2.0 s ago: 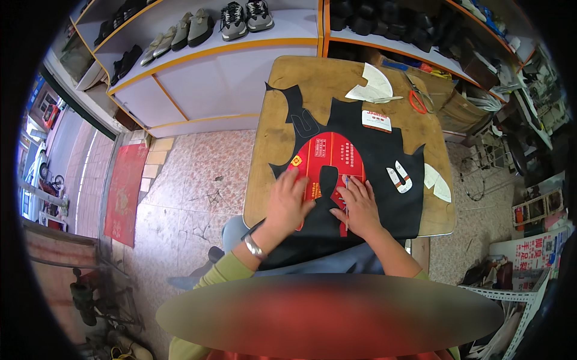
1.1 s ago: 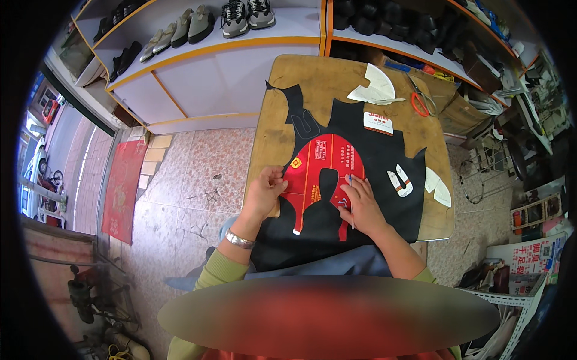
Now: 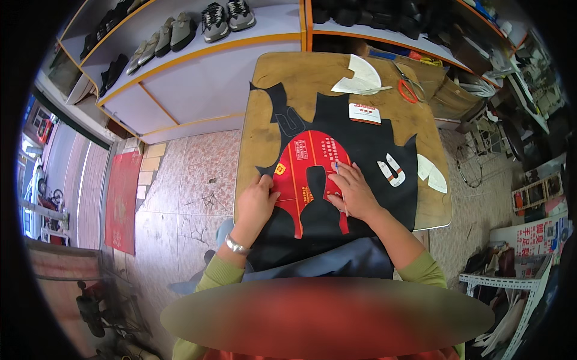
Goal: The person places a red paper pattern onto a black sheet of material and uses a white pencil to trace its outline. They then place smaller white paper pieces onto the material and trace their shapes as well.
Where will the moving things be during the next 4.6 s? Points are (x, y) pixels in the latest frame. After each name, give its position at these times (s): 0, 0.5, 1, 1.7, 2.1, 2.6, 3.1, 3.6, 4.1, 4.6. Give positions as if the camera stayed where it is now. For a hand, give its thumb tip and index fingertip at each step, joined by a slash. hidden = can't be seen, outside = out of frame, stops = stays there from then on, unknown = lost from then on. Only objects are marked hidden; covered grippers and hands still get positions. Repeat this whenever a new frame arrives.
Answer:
large shoe-upper paper pattern, red with white back: (313, 158) (312, 159) (310, 159) (311, 159) (311, 159) (313, 157) (299, 146) stops
black leather sheet: (362, 166) (364, 174) (363, 180) (337, 129) stops
thin marking pen with blue end: (341, 185) (339, 188) (334, 189) (335, 190) (336, 188) (334, 185) (322, 172) (339, 155) (349, 148) (345, 144)
left hand: (275, 193)/(269, 187) (249, 255)/(236, 243) (235, 244)/(226, 230) (294, 229)/(285, 200) (297, 227)/(288, 197) (284, 145)/(279, 144) (292, 170)/(279, 146) (315, 187)/(295, 160) (317, 187)/(305, 161) (317, 188)/(300, 160)
right hand: (329, 197)/(331, 176) (328, 196)/(330, 176) (323, 197)/(326, 177) (324, 198)/(327, 178) (324, 199)/(328, 180) (322, 199)/(326, 180) (315, 185)/(316, 166) (329, 156)/(335, 144) (332, 147)/(338, 141) (334, 153)/(338, 145)

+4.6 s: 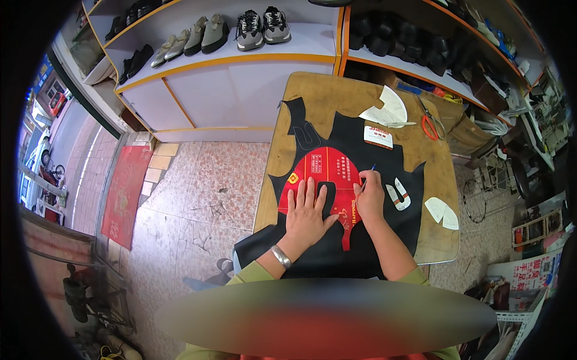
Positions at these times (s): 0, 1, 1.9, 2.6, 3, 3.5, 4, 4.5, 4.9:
large shoe-upper paper pattern, red with white back: (326, 174) (327, 171) (329, 172) (332, 167) (330, 204) (328, 217) (333, 211) (336, 215) (335, 217)
thin marking pen with blue end: (369, 175) (366, 173) (366, 174) (371, 183) (382, 207) (367, 212) (374, 205) (329, 149) (325, 153)
left hand: (337, 215)/(324, 186) (339, 208)/(323, 178) (339, 205)/(324, 173) (328, 192)/(305, 157) (303, 207)/(298, 181) (297, 231)/(320, 218) (304, 223)/(325, 211) (311, 226)/(332, 214) (315, 229)/(328, 217)
right hand: (357, 183)/(361, 175) (359, 181)/(359, 177) (359, 182)/(359, 178) (366, 178)/(373, 163) (373, 202)/(370, 196) (362, 215)/(358, 209) (365, 211)/(363, 200) (313, 168)/(323, 149) (310, 172)/(320, 152)

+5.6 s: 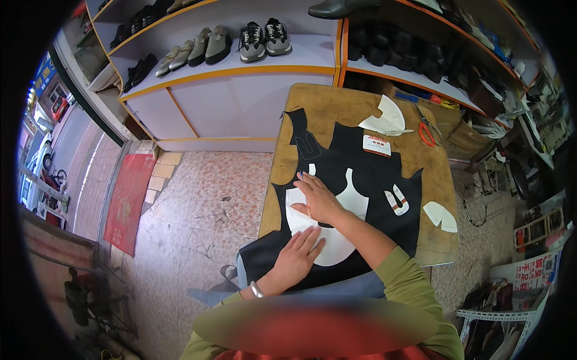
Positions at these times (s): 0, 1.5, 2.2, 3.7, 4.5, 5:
thin marking pen with blue end: (302, 183) (304, 179) hidden (304, 179) (351, 195) (351, 200)
left hand: (312, 255)/(323, 240) (308, 253)/(330, 241) (308, 252)/(331, 242) (310, 241)/(306, 221) (326, 224)/(311, 194) (331, 219)/(320, 193)

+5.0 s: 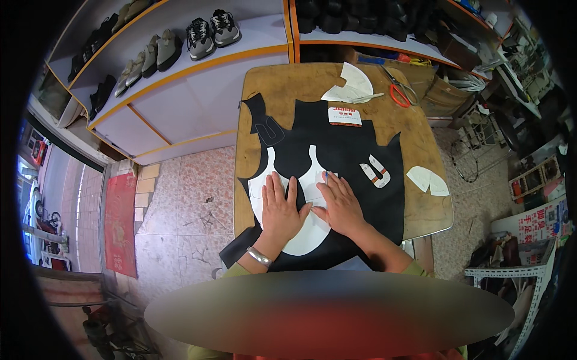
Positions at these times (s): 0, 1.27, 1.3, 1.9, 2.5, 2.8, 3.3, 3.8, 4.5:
thin marking pen with blue end: (326, 180) (326, 180) (326, 180) (326, 181) (327, 181) (327, 180) (347, 133) (350, 126) hidden
white rectangular card with red print: (344, 116) (344, 116) (344, 116) (344, 116) (344, 116) (344, 116) (344, 116) (338, 112) (379, 131)
right hand: (314, 208)/(320, 184) (316, 207)/(319, 188) (315, 207)/(318, 188) (316, 207)/(319, 188) (317, 207)/(319, 188) (317, 207)/(319, 188) (340, 144)/(340, 133) (351, 122)/(346, 114) (429, 194)/(430, 173)

